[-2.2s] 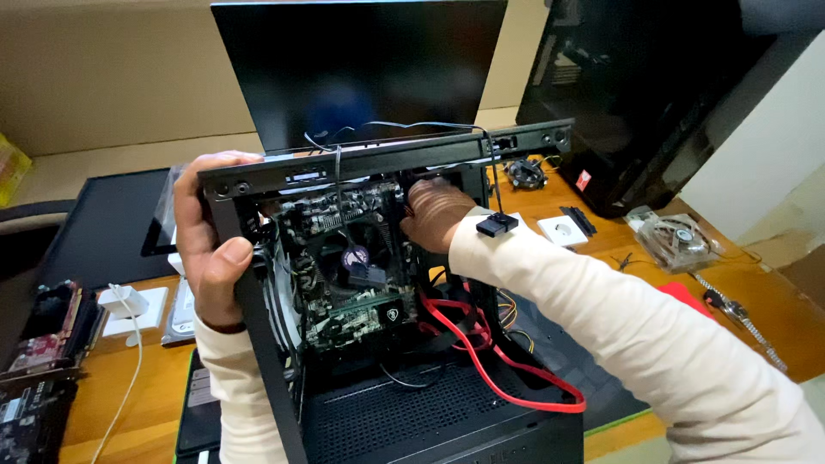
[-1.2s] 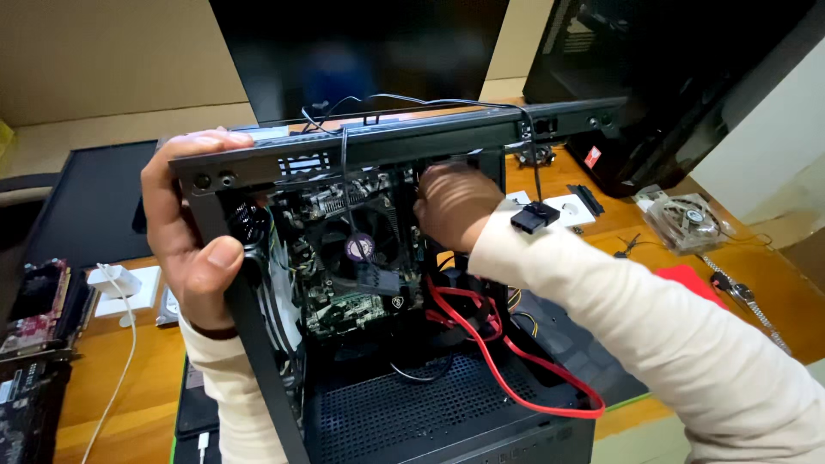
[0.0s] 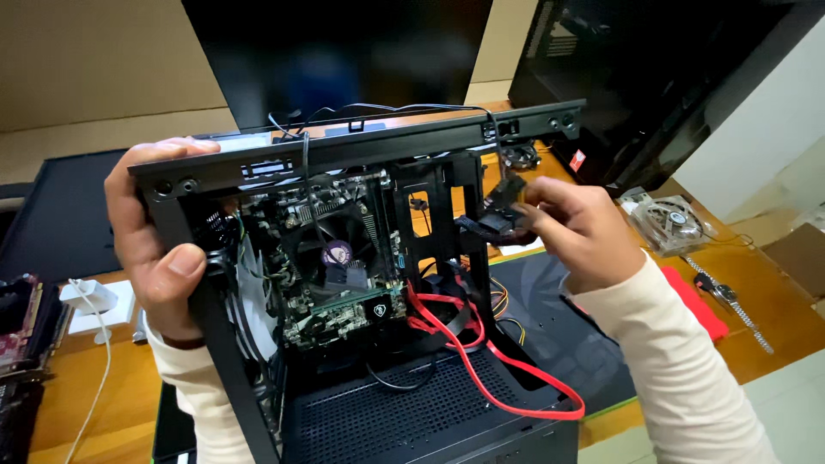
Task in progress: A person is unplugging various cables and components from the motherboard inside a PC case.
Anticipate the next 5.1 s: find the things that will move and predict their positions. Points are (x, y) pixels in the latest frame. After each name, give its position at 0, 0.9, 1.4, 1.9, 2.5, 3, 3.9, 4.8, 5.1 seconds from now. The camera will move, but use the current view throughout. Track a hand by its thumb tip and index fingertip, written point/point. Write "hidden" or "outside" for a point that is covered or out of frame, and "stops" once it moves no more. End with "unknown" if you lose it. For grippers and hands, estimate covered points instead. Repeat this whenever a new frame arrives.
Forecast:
black PC case: (361, 296) (351, 285) (342, 281) (343, 290) (347, 293) stops
24-pin power cable with black connector: (508, 206) (587, 241) (587, 252) (493, 272) (437, 224) (421, 228) (462, 216) hidden hidden
left hand: (190, 251)/(168, 153) (180, 261)/(160, 161) (182, 251)/(164, 157) (174, 256)/(153, 158) (179, 263)/(155, 159) (180, 255)/(159, 159) (181, 260)/(158, 163) stops
right hand: (537, 221)/(524, 217) (563, 254)/(562, 245) (560, 256)/(567, 247) (511, 245)/(493, 243) (460, 224)/(451, 214) (443, 253)/(448, 214) (452, 243)/(455, 201) (448, 227)/(475, 185) (450, 226)/(447, 204)

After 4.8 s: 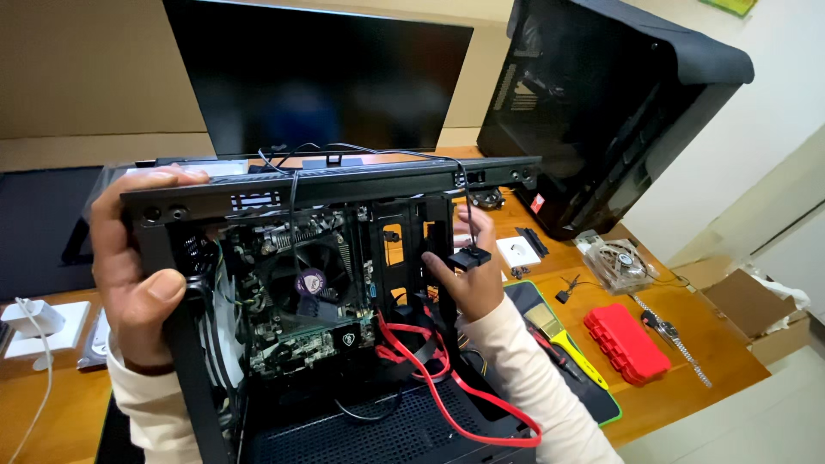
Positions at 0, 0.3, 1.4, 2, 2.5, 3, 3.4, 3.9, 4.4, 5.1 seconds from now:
black PC case: (329, 320) (329, 319) (331, 306) (329, 302) (329, 298) (350, 311) (347, 315) (334, 316) (324, 324) (327, 336)
24-pin power cable with black connector: hidden hidden (504, 313) (464, 301) (469, 310) hidden hidden hidden hidden (507, 298)
left hand: (172, 277)/(159, 183) (172, 278)/(160, 182) (156, 282)/(155, 183) unknown
right hand: (423, 256)/(450, 219) (426, 255)/(423, 235) (506, 312)/(522, 298) (472, 300)/(466, 295) (473, 311)/(481, 321) (470, 276)/(470, 277) (380, 303)/(386, 308) (371, 293)/(397, 300) (396, 302)/(403, 306) (377, 306)/(392, 306)

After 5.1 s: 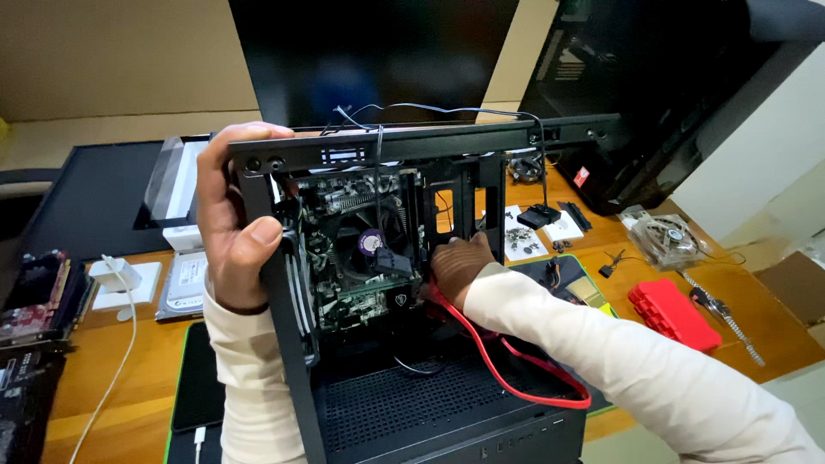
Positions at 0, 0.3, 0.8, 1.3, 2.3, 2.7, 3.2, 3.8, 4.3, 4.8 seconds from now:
black PC case: (412, 294) (415, 288) (420, 285) (420, 290) (414, 279) (418, 273) (421, 274) (420, 280) (415, 278) (418, 271)
red SATA cable: (503, 342) (511, 348) (519, 354) (513, 348) (501, 333) (510, 318) (518, 319) (436, 317) stops
right hand: (429, 276)/(443, 277) (421, 290)/(444, 289) (421, 294)/(443, 295) (423, 296)/(441, 293) (446, 285)/(454, 291) (485, 279)/(470, 280) (476, 285)/(467, 287) (442, 268)/(427, 264) (423, 283)/(419, 260) (428, 282)/(419, 258)

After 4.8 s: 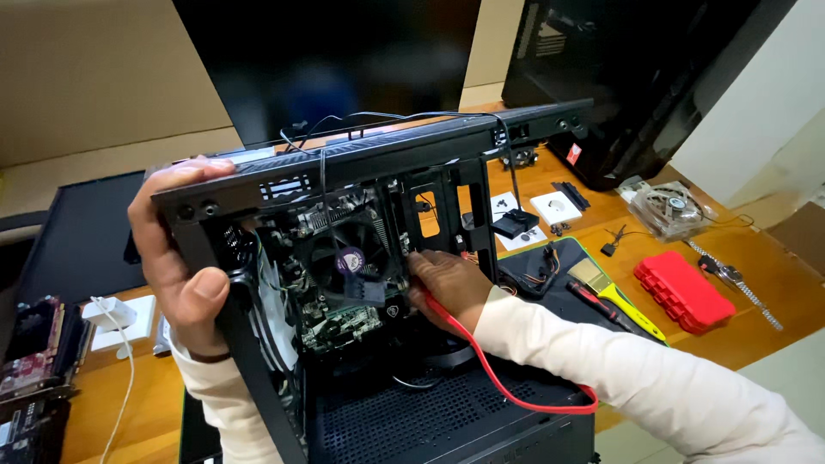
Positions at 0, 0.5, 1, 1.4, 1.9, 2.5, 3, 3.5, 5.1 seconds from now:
black PC case: (384, 296) (389, 301) (391, 310) (386, 313) (377, 320) (373, 313) (368, 300) (350, 291) hidden
red SATA cable: (496, 380) (494, 390) (499, 381) (500, 389) (506, 388) (502, 389) (503, 388) (505, 383) (479, 389)
left hand: (213, 274)/(192, 176) (214, 286)/(185, 183) (209, 287)/(182, 186) (226, 287)/(188, 178) (223, 291)/(188, 182) (220, 285)/(182, 178) (216, 273)/(181, 169) (191, 281)/(182, 187) unknown
right hand: (417, 290)/(406, 265) (412, 283)/(428, 287) (414, 279)/(429, 283) (422, 288)/(430, 287) (426, 276)/(419, 269) (420, 292)/(417, 290) (417, 296)/(414, 289) (425, 289)/(413, 285) (656, 327)/(658, 323)

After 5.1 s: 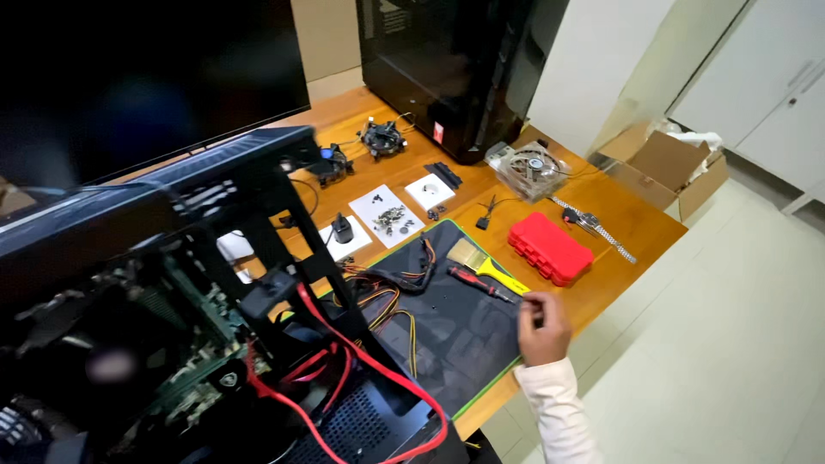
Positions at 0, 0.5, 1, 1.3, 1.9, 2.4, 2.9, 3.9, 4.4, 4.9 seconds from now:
black PC case: hidden hidden hidden (184, 418) (197, 415) (194, 422) (180, 436) (195, 437) (181, 457) (193, 444)
red and black screwdriver: (482, 284) (477, 279) (478, 291) (314, 322) (202, 321) (207, 305) (218, 302) (219, 298) (251, 314) (260, 338)
right hand: (534, 298)/(534, 294) (483, 295)/(483, 282) (459, 292)/(463, 281) (307, 341)/(304, 329) (199, 358)/(192, 344) (207, 332)/(196, 325) (211, 338)/(202, 322) (213, 340)/(214, 322) (248, 348)/(255, 331) (263, 372)/(252, 356)

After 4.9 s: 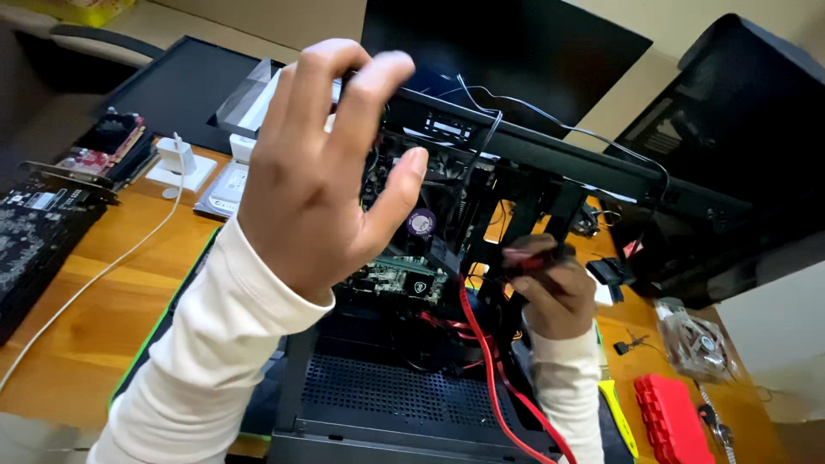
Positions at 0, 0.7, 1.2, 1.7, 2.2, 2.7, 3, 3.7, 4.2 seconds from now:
red and black screwdriver: (531, 262) (507, 236) (544, 214) (508, 216) (423, 280) (451, 332) (451, 337) (454, 356) (454, 355)
left hand: (411, 140)/(394, 65) (444, 144)/(414, 87) (566, 287)/(581, 255) (502, 247)/(531, 232) (456, 307)/(450, 320) (426, 351)/(437, 368) (435, 359)/(434, 384) (454, 397)/(442, 407) (457, 394)/(443, 409)
right hand: (516, 283)/(517, 268) (495, 255)/(489, 238) (495, 265)/(496, 264) (488, 271)/(487, 251) (465, 297)/(469, 277) (467, 295)/(470, 292) (462, 292)/(466, 275) (462, 291)/(468, 283) (462, 292)/(468, 282)

